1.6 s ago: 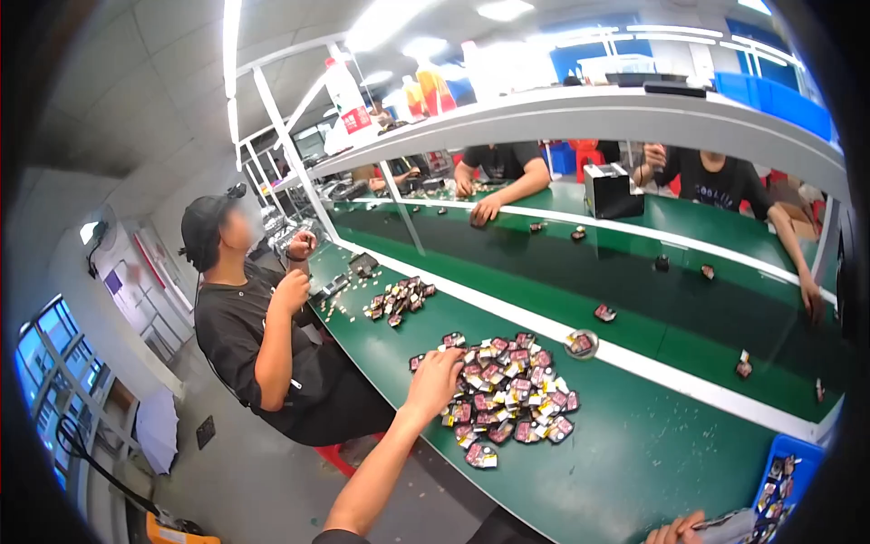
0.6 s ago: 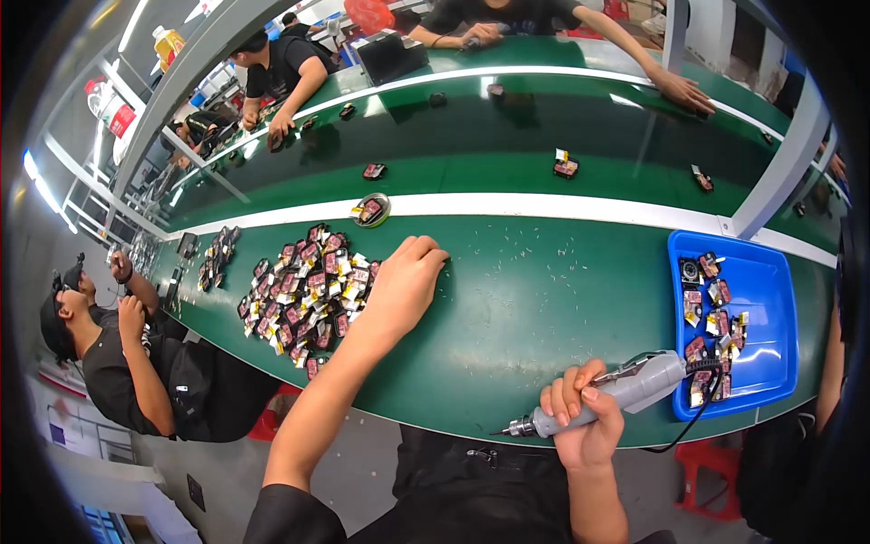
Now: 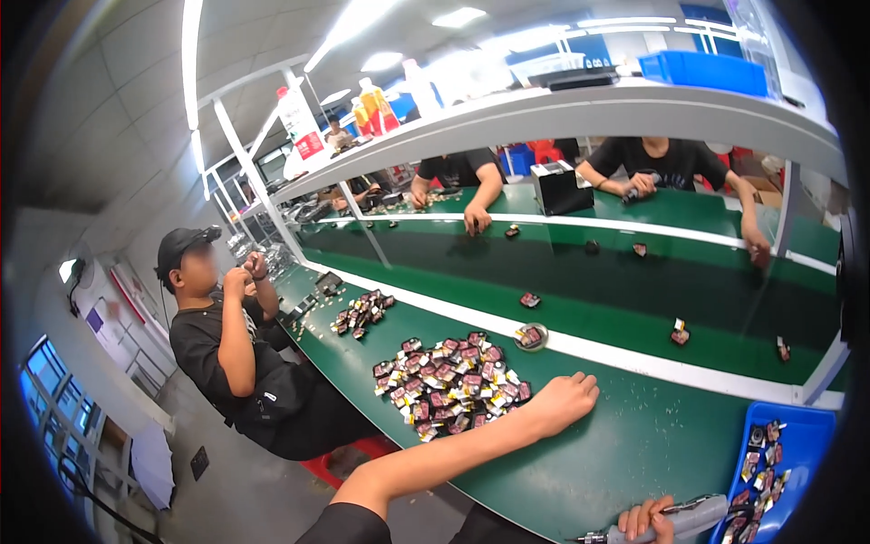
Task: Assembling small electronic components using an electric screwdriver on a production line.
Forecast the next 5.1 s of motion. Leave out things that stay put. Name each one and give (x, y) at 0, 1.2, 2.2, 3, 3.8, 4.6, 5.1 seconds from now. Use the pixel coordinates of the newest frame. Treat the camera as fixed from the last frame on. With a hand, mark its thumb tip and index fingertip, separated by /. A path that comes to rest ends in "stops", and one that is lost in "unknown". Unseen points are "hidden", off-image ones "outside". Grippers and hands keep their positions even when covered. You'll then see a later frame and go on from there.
grey electric screwdriver: (676, 521) (682, 528) (690, 530) (696, 524) (684, 515) hidden hidden
small black module with red circuit board: (530, 301) (530, 301) (530, 301) (530, 301) (530, 301) (480, 278) (558, 486)
left hand: (580, 404)/(582, 397) (565, 522)/(567, 525) (582, 529)/(579, 528) (591, 531)/(586, 531) (493, 307)/(493, 303) (479, 287)/(478, 286) (536, 500)/(566, 472)
right hand: (659, 514)/(657, 515) (675, 519)/(670, 517) (690, 515)/(689, 512) (696, 509)/(695, 506) (685, 502)/(682, 497) (673, 507)/(673, 497) (677, 508)/(675, 503)

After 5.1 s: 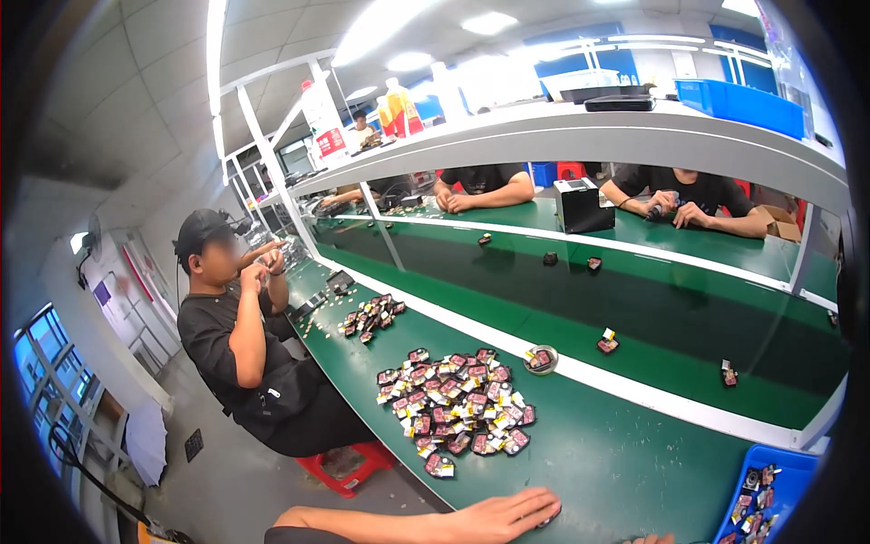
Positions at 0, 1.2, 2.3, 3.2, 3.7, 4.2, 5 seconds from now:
grey electric screwdriver: hidden outside outside (629, 528) (624, 516) (667, 543) outside
small black module with red circuit board: (548, 518) (544, 531) (550, 536) (548, 537) (548, 537) (499, 459) hidden
left hand: (524, 527)/(557, 503) (525, 539)/(546, 525) outside/(544, 531) outside/(543, 534) outside/(551, 530) (485, 467)/(502, 447) (511, 386)/(518, 372)
right hand: outside outside outside (638, 521)/(629, 521) (595, 512)/(599, 519) (660, 540)/(656, 537) outside

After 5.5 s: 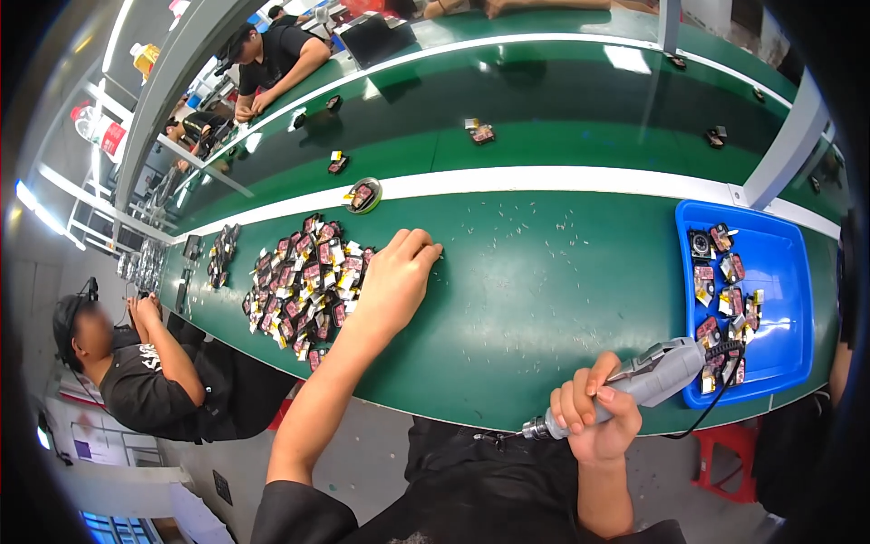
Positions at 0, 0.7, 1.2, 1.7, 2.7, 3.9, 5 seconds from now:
grey electric screwdriver: (628, 389) (631, 392) (642, 383) (648, 394) (614, 397) (607, 384) (583, 391)
small black module with red circuit board: (337, 163) (337, 163) (337, 163) (337, 163) (337, 163) (299, 174) (457, 370)
left hand: (430, 261)/(435, 248) (426, 325)/(426, 309) (481, 383)/(483, 381) (481, 389)/(493, 406) (486, 398)/(482, 413) (299, 175)/(285, 178) (426, 384)/(443, 355)
right hand: (606, 390)/(598, 388) (611, 382)/(603, 381) (630, 362)/(622, 359) (646, 367)/(646, 367) (646, 377)/(637, 376) (591, 380)/(584, 371) (571, 386)/(569, 380)

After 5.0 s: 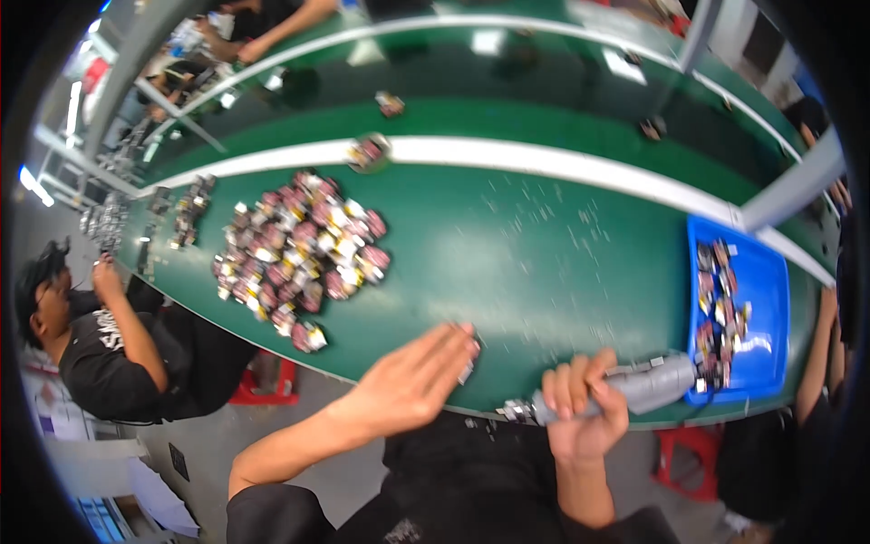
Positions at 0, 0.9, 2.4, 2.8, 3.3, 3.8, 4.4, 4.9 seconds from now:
grey electric screwdriver: (614, 389) (541, 434) (589, 345) (583, 335) (645, 380) (627, 381) (637, 386) (637, 385)
small black module with red circuit board: (469, 359) (491, 376) (496, 384) (495, 381) (413, 333) hidden hidden hidden
left hand: (442, 373)/(467, 344) (464, 388)/(481, 361) (464, 399)/(484, 373) (462, 399)/(479, 367) (390, 345)/(401, 317) (305, 228)/(303, 205) (452, 242)/(460, 232) (456, 238)/(460, 230)
right hand: (603, 384)/(600, 378) (501, 437)/(496, 424) (582, 330)/(568, 343) (532, 333)/(529, 344) (646, 372)/(634, 353) (619, 377)/(608, 379) (616, 390)/(609, 389) (614, 388)/(608, 389)

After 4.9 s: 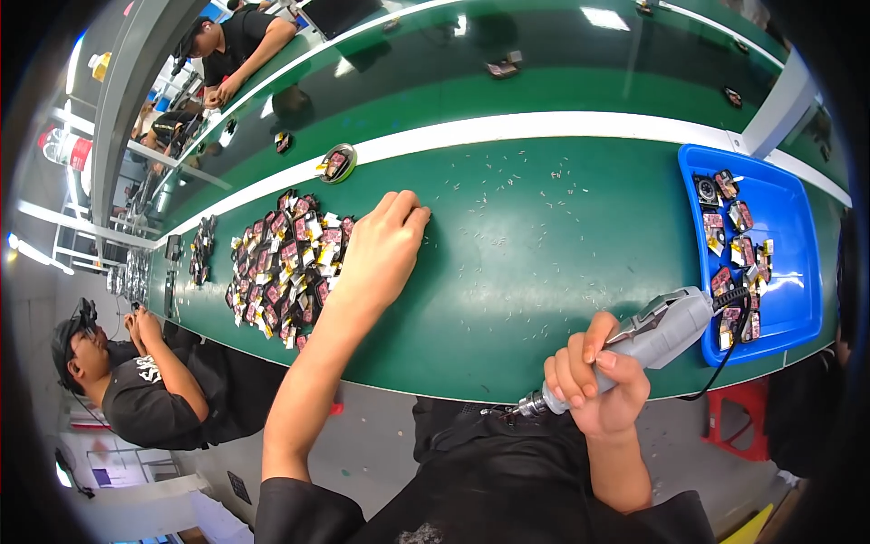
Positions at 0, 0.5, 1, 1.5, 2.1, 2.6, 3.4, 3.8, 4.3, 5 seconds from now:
grey electric screwdriver: (632, 350) (630, 353) (606, 373) (581, 375) (597, 368) (615, 351) hidden hidden (579, 343) (539, 401)
small black module with red circuit board: (283, 141) (283, 141) (283, 141) (283, 141) (283, 141) (283, 141) (262, 162) (259, 149) (422, 317) (450, 344)
left hand: (420, 224)/(422, 215) (400, 276)/(405, 269) (448, 387)/(454, 386) (443, 388)/(458, 392) (479, 390)/(477, 387) (252, 220)/(257, 207) (263, 169)/(254, 165) (262, 159)/(256, 148) (411, 339)/(412, 299) (430, 354)/(433, 330)
right hand: (604, 356)/(597, 358) (610, 354)/(601, 356) (657, 361)/(651, 347) (629, 361)/(623, 345) (642, 356)/(631, 350) (621, 333)/(609, 336) (560, 346)/(555, 345) (562, 350)/(557, 348) (563, 343)/(557, 341) (510, 406)/(505, 404)

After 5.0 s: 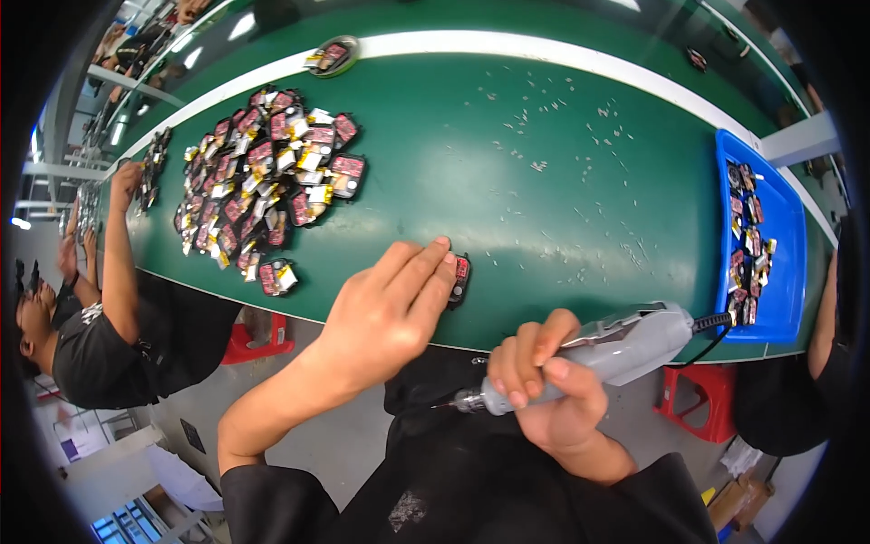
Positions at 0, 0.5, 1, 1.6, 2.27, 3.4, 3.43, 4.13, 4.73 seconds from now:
grey electric screwdriver: (591, 356) (567, 369) (572, 369) (653, 368) (624, 291) (715, 290) (705, 290) (686, 300) (661, 297)
small black module with red circuit board: (458, 279) (507, 308) (500, 304) (506, 311) (511, 314) (174, 154) (176, 158) hidden hidden
left hand: (435, 289)/(446, 260) (473, 330)/(495, 290) (467, 323)/(490, 287) (470, 333)/(489, 294) (469, 332)/(489, 297) (199, 186)/(191, 161) (186, 180)/(179, 160) (432, 129)/(442, 111) (452, 203)/(440, 205)
right hand: (557, 361)/(547, 358) (508, 379)/(509, 359) (519, 381)/(520, 358) (671, 380)/(654, 367) (670, 276)/(647, 276) (720, 276)/(704, 258) (712, 277)/(697, 261) (667, 298)/(654, 295) (631, 290)/(618, 290)

